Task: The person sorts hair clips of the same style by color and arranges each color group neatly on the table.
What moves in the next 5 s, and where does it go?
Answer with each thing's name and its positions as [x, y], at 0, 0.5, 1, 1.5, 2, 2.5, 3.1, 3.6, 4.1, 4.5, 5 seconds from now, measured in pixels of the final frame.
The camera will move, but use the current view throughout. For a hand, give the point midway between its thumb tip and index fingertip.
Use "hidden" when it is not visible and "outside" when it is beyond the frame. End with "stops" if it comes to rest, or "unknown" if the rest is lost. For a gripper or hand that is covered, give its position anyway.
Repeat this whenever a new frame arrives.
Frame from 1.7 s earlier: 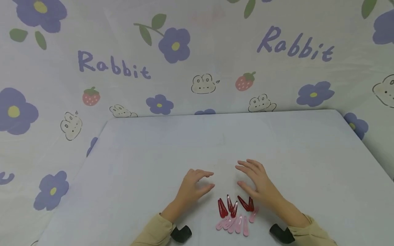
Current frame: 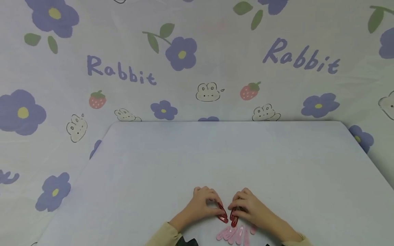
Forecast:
red snap hair clip: [222, 210] [222, 209] [221, 205] [220, 202] [216, 195] [206, 188] [195, 166] [194, 151] [195, 148] [196, 145] [195, 143]
left hand: [225, 201] [223, 200] [225, 195] [225, 194] [221, 188] [211, 180] [201, 160] [199, 146] [200, 143] [202, 140] [201, 139]

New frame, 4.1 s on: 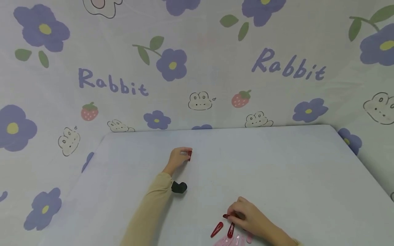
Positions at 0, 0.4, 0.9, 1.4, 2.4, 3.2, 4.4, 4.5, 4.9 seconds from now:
red snap hair clip: [227, 217] [227, 217] [228, 215] [228, 215] [229, 214] [235, 206] [209, 150] [207, 150] [201, 147]
right hand: [228, 208] [229, 208] [230, 207] [230, 207] [229, 206] [234, 196] [212, 148] [210, 147] [205, 145]

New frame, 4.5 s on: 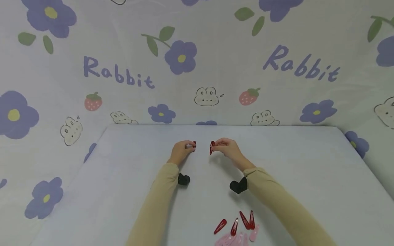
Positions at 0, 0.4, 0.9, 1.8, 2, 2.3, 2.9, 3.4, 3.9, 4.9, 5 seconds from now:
red snap hair clip: [212, 148] [206, 144] [201, 145] stops
right hand: [215, 145] [209, 142] [205, 143] [207, 144] [206, 144] [206, 144] [208, 149] [218, 156] [232, 198] [236, 215] [236, 216]

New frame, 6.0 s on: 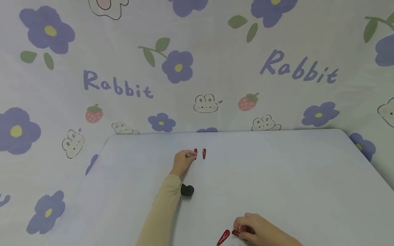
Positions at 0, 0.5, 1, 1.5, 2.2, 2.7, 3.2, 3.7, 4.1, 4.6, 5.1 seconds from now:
red snap hair clip: [238, 234] [239, 232] [239, 227] [234, 199] [223, 171] [220, 160] [214, 154] stops
right hand: [237, 224] [236, 219] [237, 215] [232, 191] [224, 165] [222, 156] [216, 150] [216, 150] [216, 150] [215, 151] [217, 153]

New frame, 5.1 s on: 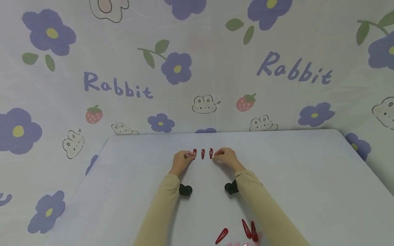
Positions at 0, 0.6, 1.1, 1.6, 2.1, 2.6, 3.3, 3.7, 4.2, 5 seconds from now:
red snap hair clip: [247, 229] [247, 229] [247, 229] [247, 229] [247, 229] [247, 229] [248, 227] [248, 221] [250, 217] [252, 211]
right hand: [215, 153] [213, 157] [224, 166] [245, 186] [243, 213] [243, 220] [243, 221] [245, 214] [247, 208] [249, 203]

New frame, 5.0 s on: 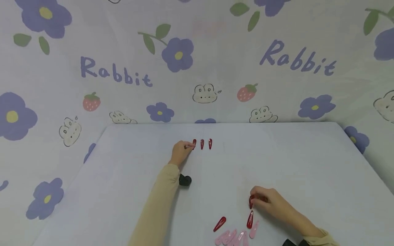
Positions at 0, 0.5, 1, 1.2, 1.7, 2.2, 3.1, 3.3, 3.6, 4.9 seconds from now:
red snap hair clip: [251, 202] [250, 189] [244, 166] [243, 156] [231, 148] [224, 143] [219, 143] stops
right hand: [248, 193] [249, 182] [243, 159] [242, 151] [232, 145] [226, 141] [222, 141] [222, 141] [222, 142] [230, 150]

